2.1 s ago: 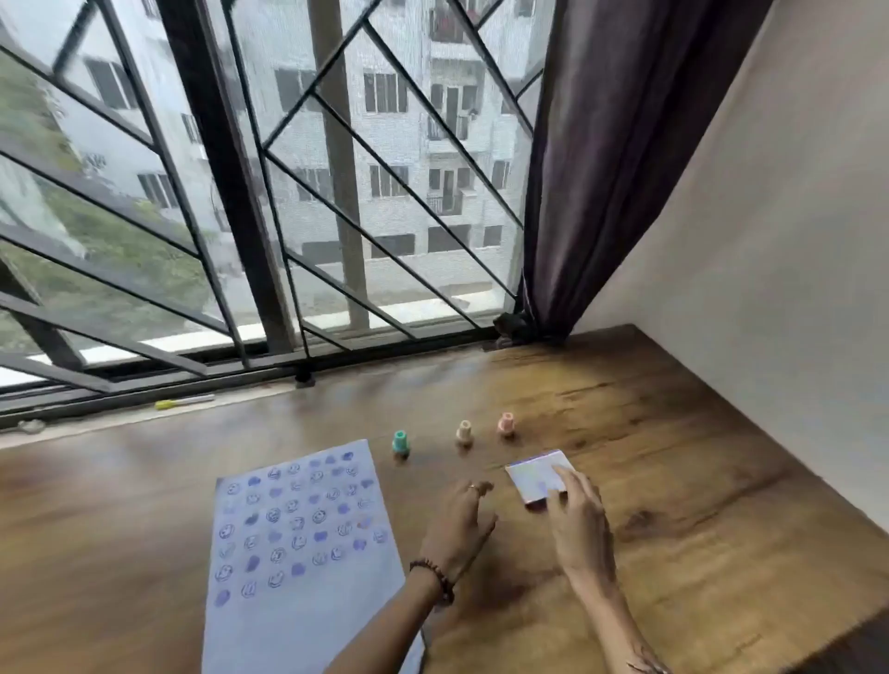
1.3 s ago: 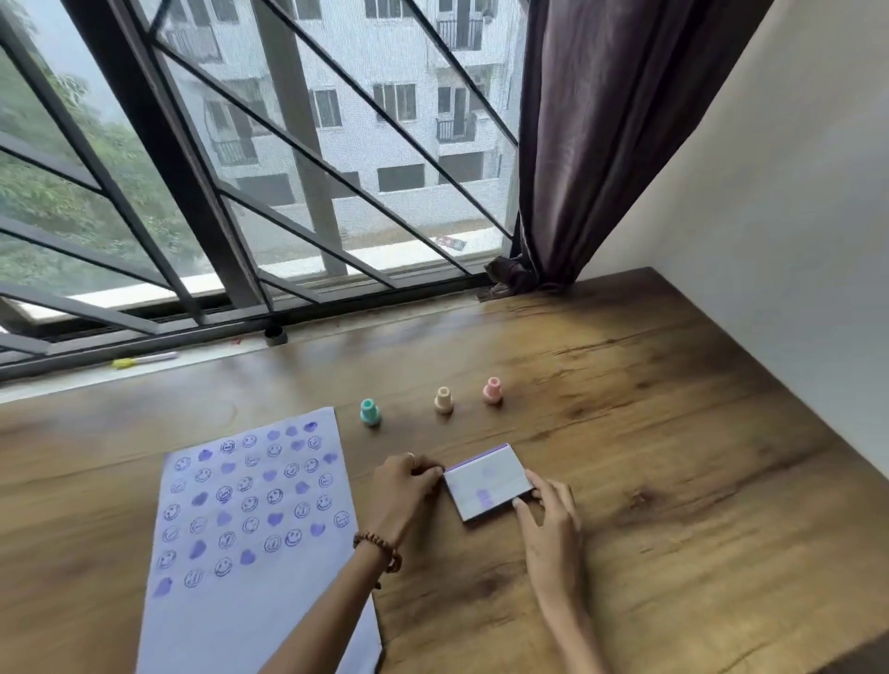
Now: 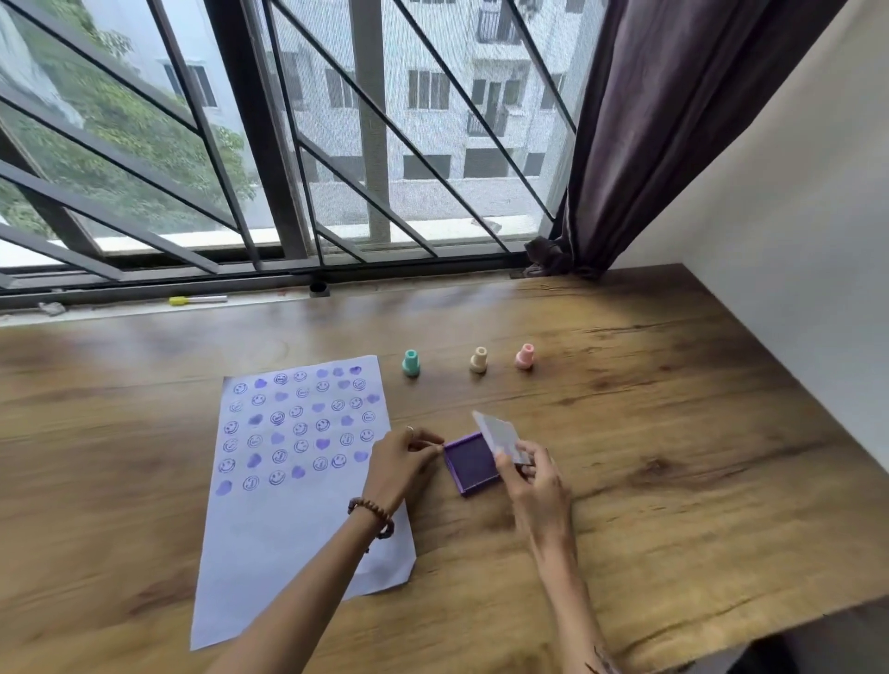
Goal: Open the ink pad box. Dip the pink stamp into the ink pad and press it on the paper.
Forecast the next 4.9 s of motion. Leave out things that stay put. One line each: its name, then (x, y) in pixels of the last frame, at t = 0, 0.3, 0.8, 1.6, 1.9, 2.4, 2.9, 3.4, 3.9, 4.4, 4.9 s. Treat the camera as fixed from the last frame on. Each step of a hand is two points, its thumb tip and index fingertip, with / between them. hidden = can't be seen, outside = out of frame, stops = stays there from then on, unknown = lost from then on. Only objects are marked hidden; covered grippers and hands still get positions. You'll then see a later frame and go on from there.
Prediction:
purple ink pad box with white lid: (479, 457) (500, 454) (507, 457) (494, 462) (494, 462) (494, 462) (506, 450) (506, 453) (498, 457) stops
pink stamp: (525, 357) (525, 357) (525, 357) (523, 374) (510, 402) (506, 438) (477, 460) (454, 470) (454, 463) (221, 508) (205, 507)
left hand: (437, 449)/(444, 446) (436, 450)/(442, 449) (456, 419)/(465, 408) (506, 371)/(515, 362) (499, 401)/(507, 395) (449, 423)/(452, 408) (456, 496)/(448, 424) (452, 490)/(445, 433) (395, 480)/(369, 404) (184, 535)/(221, 456) (186, 541)/(218, 459)
right hand: (496, 451)/(508, 441) (576, 429)/(555, 437) (582, 425)/(578, 426) (523, 373)/(521, 369) (511, 396)/(502, 400) (518, 437)/(509, 437) (475, 455)/(467, 457) (454, 503)/(450, 486) (452, 460)/(453, 463) (216, 504)/(214, 502) (205, 496)/(216, 498)

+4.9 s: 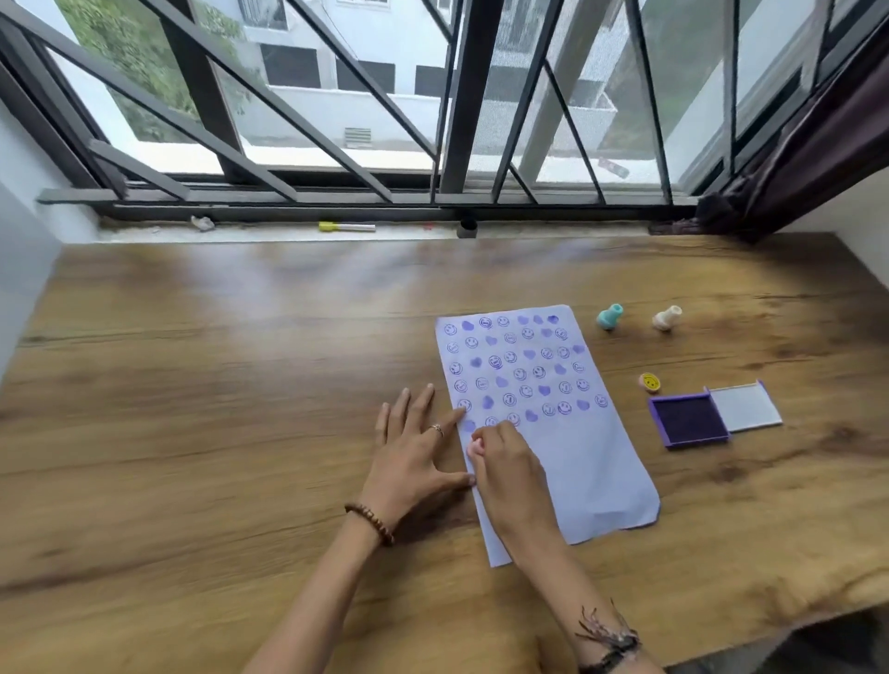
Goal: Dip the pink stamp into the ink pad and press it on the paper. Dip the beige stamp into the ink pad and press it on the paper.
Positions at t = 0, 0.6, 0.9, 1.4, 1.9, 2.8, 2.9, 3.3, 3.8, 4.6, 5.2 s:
pink stamp: (478, 445) (488, 439) (609, 413) (741, 377) (725, 371) (715, 366) (714, 366) (724, 325) stops
beige stamp: (667, 318) (667, 318) (667, 318) (667, 318) (667, 318) (667, 318) (667, 318) (667, 318) (667, 318) (708, 358) (721, 409)
pink stamp cap with yellow smiley: (649, 382) (649, 382) (649, 382) (650, 384) (683, 370) hidden hidden hidden hidden hidden hidden
left hand: (477, 475)/(463, 399) (475, 474)/(462, 394) (489, 435)/(472, 390) (655, 387)/(663, 366) (692, 370)/(700, 365) (715, 383)/(706, 368) (716, 382)/(702, 369) (717, 341)/(718, 332) (672, 344)/(679, 342) (700, 355)/(701, 349) (644, 397)/(645, 384)
right hand: (480, 435)/(478, 437) (486, 435)/(485, 434) (611, 414)/(607, 411) (745, 378)/(744, 372) (719, 382)/(733, 366) (730, 368)/(719, 362) (719, 372)/(722, 366) (724, 324)/(726, 323) (710, 332)/(716, 327) (711, 354)/(705, 353) (729, 401)/(729, 401)

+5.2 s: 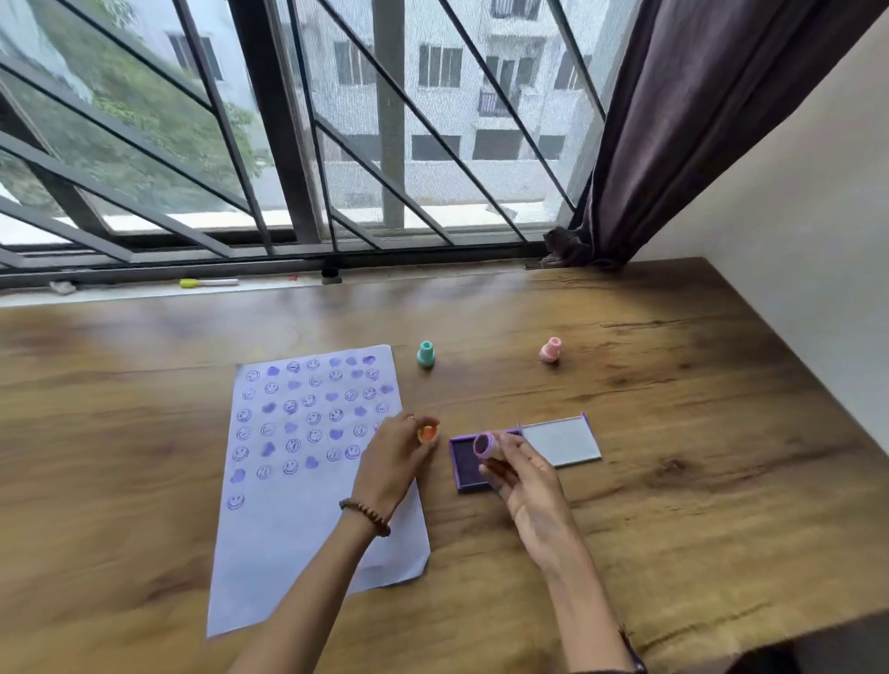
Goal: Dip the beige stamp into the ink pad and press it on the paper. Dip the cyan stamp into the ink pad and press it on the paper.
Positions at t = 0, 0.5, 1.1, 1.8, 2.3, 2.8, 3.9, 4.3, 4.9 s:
beige stamp: (489, 446) (479, 464) (475, 459) (267, 493) (254, 491) (295, 467) (454, 423) (461, 416) (486, 378)
left hand: (434, 436)/(440, 423) (471, 497)/(457, 430) (465, 487)/(455, 429) (209, 559)/(238, 464) (225, 538)/(232, 460) (231, 511)/(231, 455) (432, 419)/(444, 425) (443, 417)/(456, 419) (478, 389)/(474, 381)
right hand: (499, 437)/(489, 437) (478, 455)/(481, 454) (470, 454)/(473, 458) (263, 485)/(269, 482) (254, 484)/(259, 479) (289, 467)/(287, 467) (450, 437)/(448, 418) (461, 423)/(453, 407) (478, 391)/(480, 372)

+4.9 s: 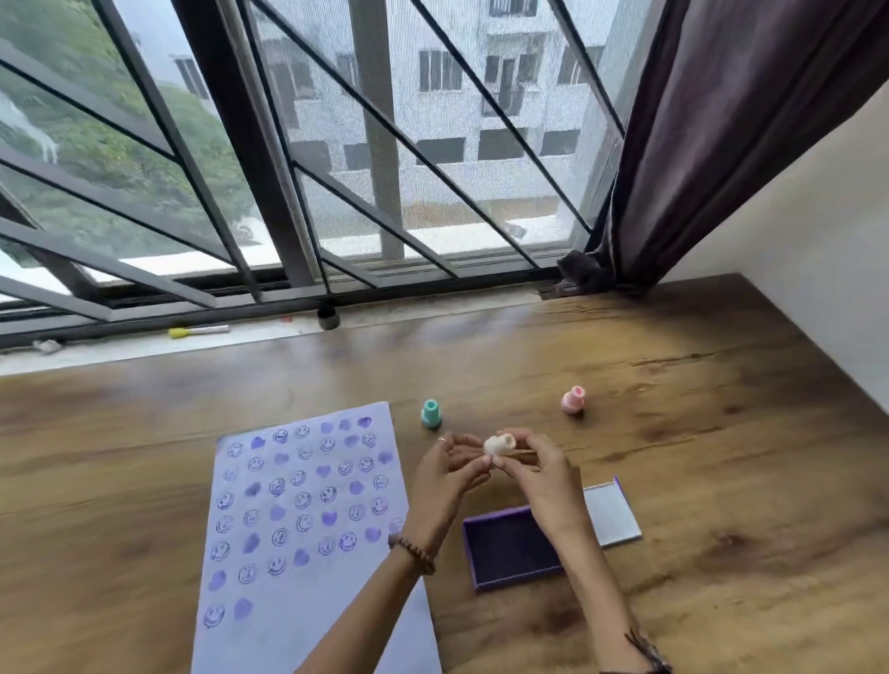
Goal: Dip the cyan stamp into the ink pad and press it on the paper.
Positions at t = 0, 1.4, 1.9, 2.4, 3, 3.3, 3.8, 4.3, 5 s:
purple ink pad box with white lid: (535, 538) (535, 538) (535, 538) (550, 530) stops
beige stamp: (500, 445) (513, 407) stops
cyan stamp: (431, 413) (463, 467) (504, 543) (499, 558) (497, 547) (355, 579) (261, 599) (265, 598) (453, 548)
left hand: (491, 458)/(486, 448) (445, 465)/(458, 458) (437, 530)/(439, 505) (487, 593)/(466, 505) (467, 602)/(436, 503) (271, 629)/(262, 537) outside/(217, 563) (210, 668)/(215, 563) (388, 569)/(399, 525)
right hand: (491, 462)/(493, 440) (460, 469)/(458, 458) (513, 536)/(506, 531) (495, 564)/(498, 547) (490, 546)/(494, 530) (341, 591)/(345, 565) (260, 602)/(273, 577) (266, 593)/(275, 586) (464, 550)/(450, 555)

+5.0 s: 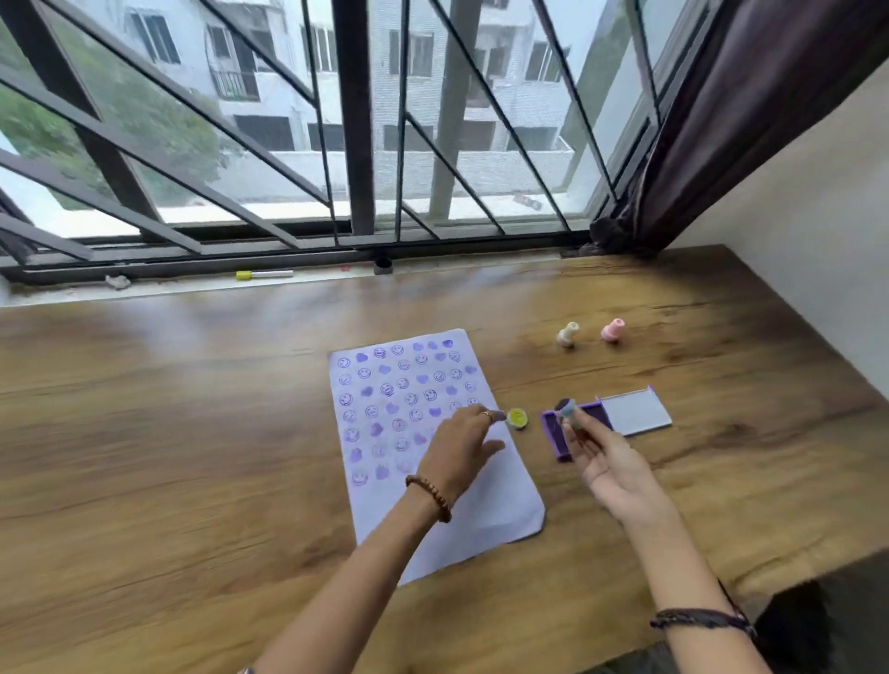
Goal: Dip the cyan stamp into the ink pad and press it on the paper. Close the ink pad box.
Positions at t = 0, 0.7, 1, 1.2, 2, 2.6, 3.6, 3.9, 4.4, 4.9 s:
purple ink pad box with white lid: (608, 420) (608, 420) (608, 420) (608, 420) (608, 420) (608, 420) (604, 418) (581, 425) (574, 429) (575, 438)
cyan stamp: (565, 410) (572, 396) (577, 389) (563, 381) (509, 340) stops
cyan stamp cap with yellow sticker: (517, 417) (550, 396) hidden hidden hidden hidden hidden hidden hidden hidden
left hand: (501, 439)/(502, 410) (552, 393)/(563, 394) (559, 390)/(571, 386) (550, 386)/(560, 378) (511, 347)/(497, 335) (543, 389)/(524, 370) (611, 449)/(576, 384) (552, 453)/(532, 407) (543, 450)/(533, 410) (543, 449)/(533, 412)
right hand: (571, 414)/(568, 410) (575, 408)/(579, 387) (580, 397)/(577, 377) (564, 386)/(561, 374) (514, 344)/(510, 333) (568, 356)/(567, 348) (648, 413)/(645, 405) (575, 451)/(574, 443) (550, 446)/(576, 417) (550, 463)/(581, 433)

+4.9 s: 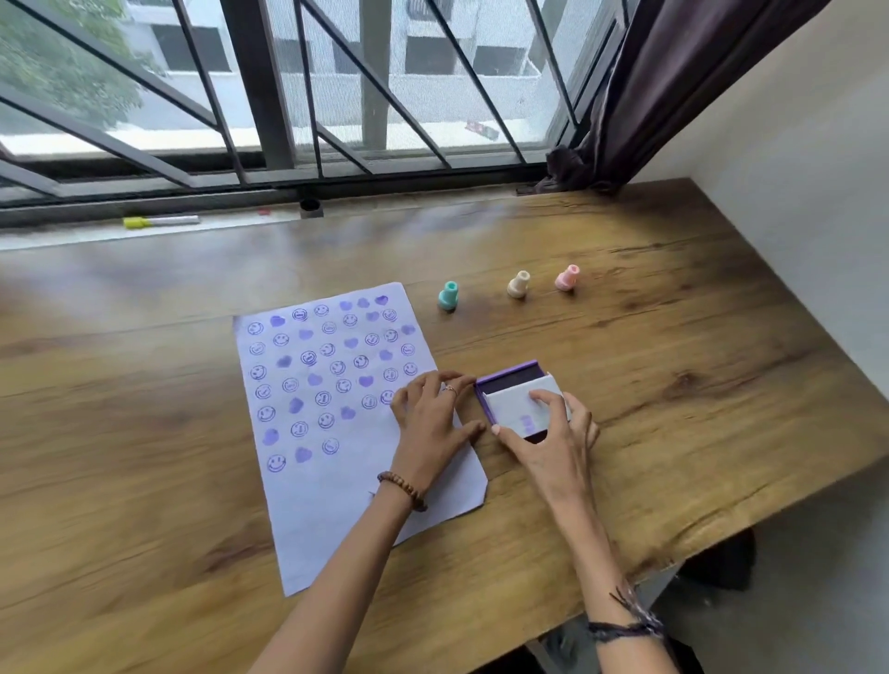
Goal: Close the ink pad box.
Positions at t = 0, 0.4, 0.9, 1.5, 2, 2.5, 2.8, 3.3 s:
purple ink pad box with white lid: (520, 402) (518, 395) (516, 395) (514, 390) (572, 360) (609, 334) stops
left hand: (484, 417)/(476, 375) (487, 414)/(475, 373) (493, 417)/(474, 376) (492, 415)/(475, 374) (559, 395)/(555, 379) (583, 363)/(582, 344) (450, 401)/(455, 385) (387, 478)/(373, 443)
right hand: (493, 429)/(527, 395) (487, 423)/(520, 386) (486, 422)/(520, 385) (482, 411)/(515, 375) (576, 373)/(588, 356) (606, 351)/(622, 336) (468, 403)/(467, 380) (421, 444)/(429, 410)

